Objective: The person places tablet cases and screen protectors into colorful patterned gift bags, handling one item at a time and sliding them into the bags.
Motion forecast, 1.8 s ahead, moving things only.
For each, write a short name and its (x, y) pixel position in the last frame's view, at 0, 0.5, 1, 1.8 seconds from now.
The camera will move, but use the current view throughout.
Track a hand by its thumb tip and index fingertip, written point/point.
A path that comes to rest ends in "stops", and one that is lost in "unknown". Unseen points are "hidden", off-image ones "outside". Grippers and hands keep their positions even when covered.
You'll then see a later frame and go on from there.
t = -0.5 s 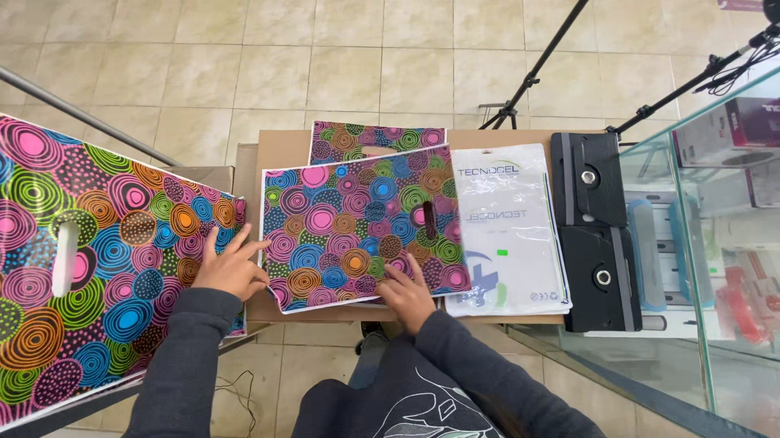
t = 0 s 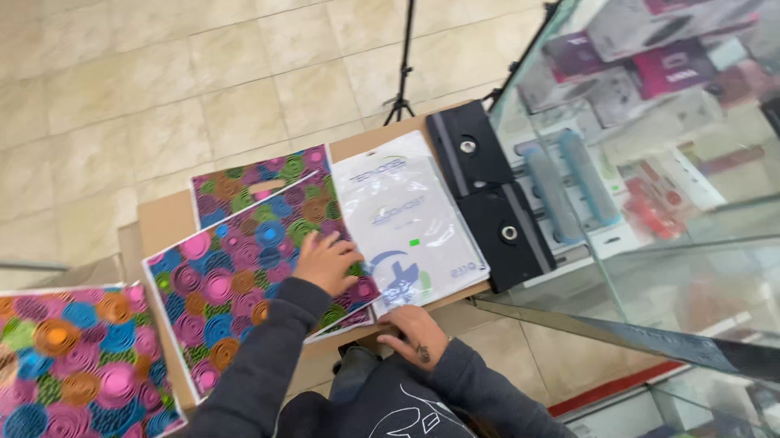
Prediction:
black tablet case: (469, 147) (468, 148) (493, 133) (525, 181)
colorful circle-patterned gift bag: (258, 277) (279, 256) stops
left hand: (352, 281)/(359, 258) (446, 185)/(427, 178) (435, 159)/(424, 169) (470, 299)/(459, 283)
right hand: (377, 342)/(377, 327) (494, 325)/(490, 323) (499, 298)/(493, 296) (586, 205)/(550, 192)

